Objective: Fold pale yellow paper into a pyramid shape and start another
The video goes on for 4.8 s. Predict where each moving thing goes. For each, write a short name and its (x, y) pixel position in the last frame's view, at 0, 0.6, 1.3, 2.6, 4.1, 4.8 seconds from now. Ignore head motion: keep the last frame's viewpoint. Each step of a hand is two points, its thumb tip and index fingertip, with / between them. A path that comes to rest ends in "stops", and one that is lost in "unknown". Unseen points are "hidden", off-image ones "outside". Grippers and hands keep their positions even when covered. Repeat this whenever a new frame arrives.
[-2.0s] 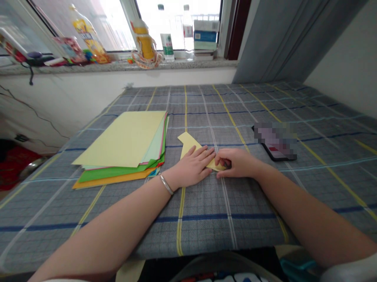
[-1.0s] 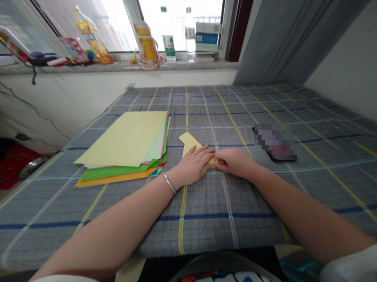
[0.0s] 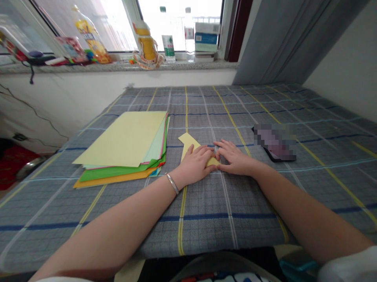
pale yellow folded paper: (194, 145) (193, 143) (208, 159) (192, 142) (210, 151) (220, 165)
left hand: (217, 166)/(215, 159) (215, 167)/(215, 155) (207, 166)/(211, 152) (211, 162)/(212, 152) (209, 157)/(215, 153) (222, 181)/(229, 167)
right hand: (216, 167)/(219, 162) (216, 167)/(215, 154) (226, 167)/(216, 150) (209, 164)/(216, 159) (226, 146)/(226, 148) (222, 149)/(212, 142)

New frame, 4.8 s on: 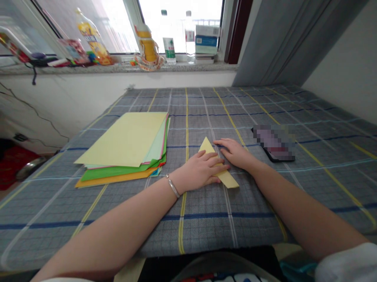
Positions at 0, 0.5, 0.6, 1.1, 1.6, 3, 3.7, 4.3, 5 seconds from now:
pale yellow folded paper: (219, 165) (207, 155) (208, 155) (209, 157) (209, 154) (191, 142) stops
left hand: (222, 181)/(229, 167) (211, 160)/(213, 150) (212, 160)/(213, 152) (208, 153)/(212, 152) (205, 154)/(208, 151) (207, 157)/(210, 157) (209, 158)/(216, 155) (208, 159)/(214, 158) (212, 160)/(214, 158)
right hand: (221, 150)/(212, 143) (225, 158)/(211, 150) (225, 162)/(210, 152) (221, 160)/(212, 152) (219, 151)/(215, 147) (214, 155)/(216, 156) (219, 153)/(218, 149) (221, 157)/(217, 150) (224, 157)/(218, 155)

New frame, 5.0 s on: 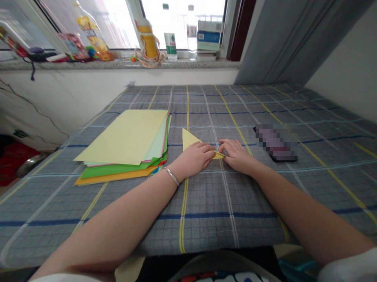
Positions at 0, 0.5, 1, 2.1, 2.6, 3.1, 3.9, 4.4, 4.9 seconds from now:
pale yellow folded paper: (191, 139) (191, 140) (190, 139) (192, 140) (191, 139) (196, 143) (206, 152) stops
left hand: (213, 159)/(215, 157) (213, 159)/(216, 156) (211, 158)/(214, 155) (207, 162)/(214, 159) (212, 155)/(216, 148) (214, 157)/(215, 143) (203, 153)/(206, 142) (202, 147)/(199, 136) (208, 155)/(205, 142)
right hand: (226, 156)/(219, 154) (225, 156)/(219, 153) (222, 152)/(220, 152) (223, 157)/(218, 157) (213, 157)/(218, 152) (220, 157)/(219, 149) (227, 151)/(221, 151) (215, 158)/(220, 154) (214, 161)/(222, 157)

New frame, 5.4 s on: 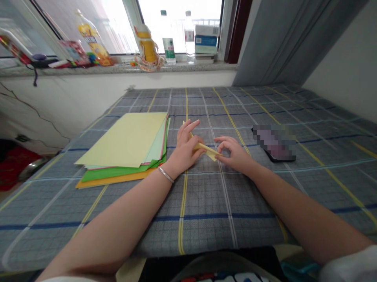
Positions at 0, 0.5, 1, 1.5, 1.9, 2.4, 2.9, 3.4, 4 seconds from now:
pale yellow folded paper: (204, 147) (204, 140) (206, 144) (216, 144) (219, 142) (221, 141) (220, 140) (217, 144) (218, 147)
left hand: (206, 149)/(202, 145) (198, 143)/(199, 145) (199, 147)/(202, 150) (208, 156)/(213, 154) (208, 167)/(214, 151) (209, 161)/(215, 154) (211, 167)/(215, 153) (216, 165)/(214, 155) (211, 165)/(212, 153)
right hand: (216, 156)/(220, 155) (221, 153)/(218, 155) (215, 160)/(214, 164) (218, 162)/(216, 166) (214, 164)/(215, 165) (213, 162)/(216, 164) (214, 161)/(217, 161) (219, 157)/(217, 155) (213, 165)/(213, 150)

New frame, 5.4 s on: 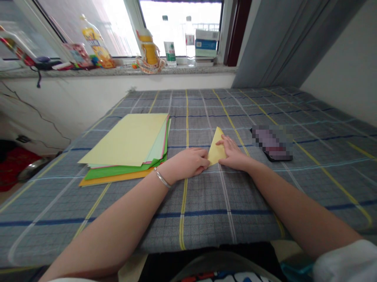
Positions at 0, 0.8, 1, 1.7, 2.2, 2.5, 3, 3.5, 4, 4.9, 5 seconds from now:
pale yellow folded paper: (217, 149) (220, 149) (218, 149) (219, 141) (212, 144) (212, 147) (210, 157) (211, 158) (208, 158) (212, 159) (212, 159)
left hand: (204, 168)/(204, 172) (216, 159)/(213, 150) (216, 153)/(210, 143) (219, 147)/(218, 132) (206, 147)/(210, 132) (198, 144)/(204, 141) (194, 152)/(199, 148) (194, 156)/(201, 146) (192, 156)/(200, 148) (212, 167)/(210, 151) (212, 167)/(210, 151)
right hand: (221, 161)/(216, 146) (219, 146)/(225, 133) unknown

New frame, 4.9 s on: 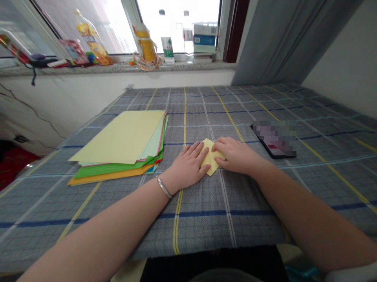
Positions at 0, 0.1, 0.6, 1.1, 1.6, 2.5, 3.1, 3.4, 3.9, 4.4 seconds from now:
left hand: (210, 165)/(209, 148) (211, 165)/(209, 148) (212, 164)/(208, 147) (209, 158)/(207, 143) (201, 160)/(198, 145) (201, 160)/(189, 163) (205, 163)/(203, 148) (206, 164)/(203, 148) (201, 162)/(200, 151) (203, 169)/(207, 157)
right hand: (217, 158)/(214, 153) (211, 162)/(207, 149) (210, 156)/(205, 144) (208, 153)/(206, 140) (215, 160)/(213, 145) unknown

